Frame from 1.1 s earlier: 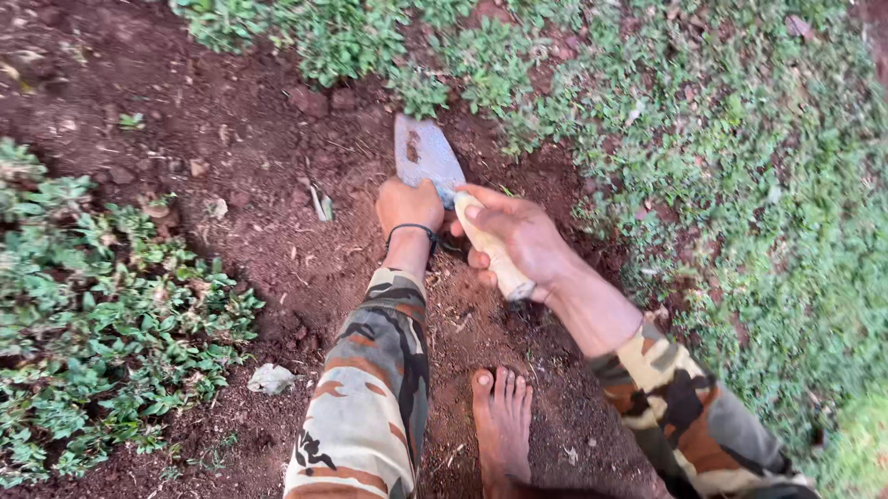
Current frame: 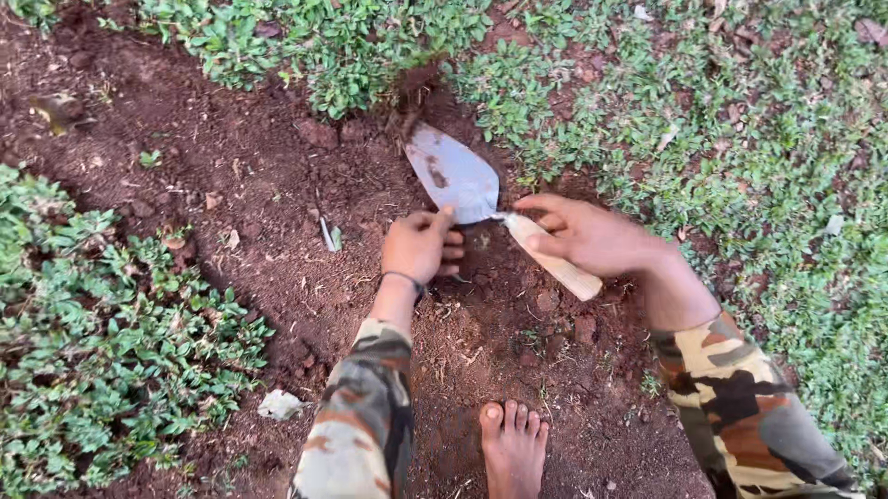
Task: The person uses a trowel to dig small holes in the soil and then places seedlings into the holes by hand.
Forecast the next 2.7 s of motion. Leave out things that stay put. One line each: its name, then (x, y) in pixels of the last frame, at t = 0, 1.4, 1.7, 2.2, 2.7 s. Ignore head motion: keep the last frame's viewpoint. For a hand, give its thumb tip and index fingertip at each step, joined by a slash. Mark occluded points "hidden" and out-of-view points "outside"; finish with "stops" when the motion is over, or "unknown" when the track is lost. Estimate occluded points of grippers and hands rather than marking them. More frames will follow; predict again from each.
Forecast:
metal trowel with wooden handle: (463, 183) hidden outside stops
small green leafy seedling: hidden (153, 329) (123, 432) outside (197, 495)
left hand: (451, 209)/(450, 226) (153, 376)/(136, 342) (151, 416)/(132, 396) outside/(169, 497) outside/(184, 492)
right hand: (533, 239)/(519, 199) (160, 323)/(142, 315) (81, 471)/(76, 433) outside (200, 492)/(196, 463)

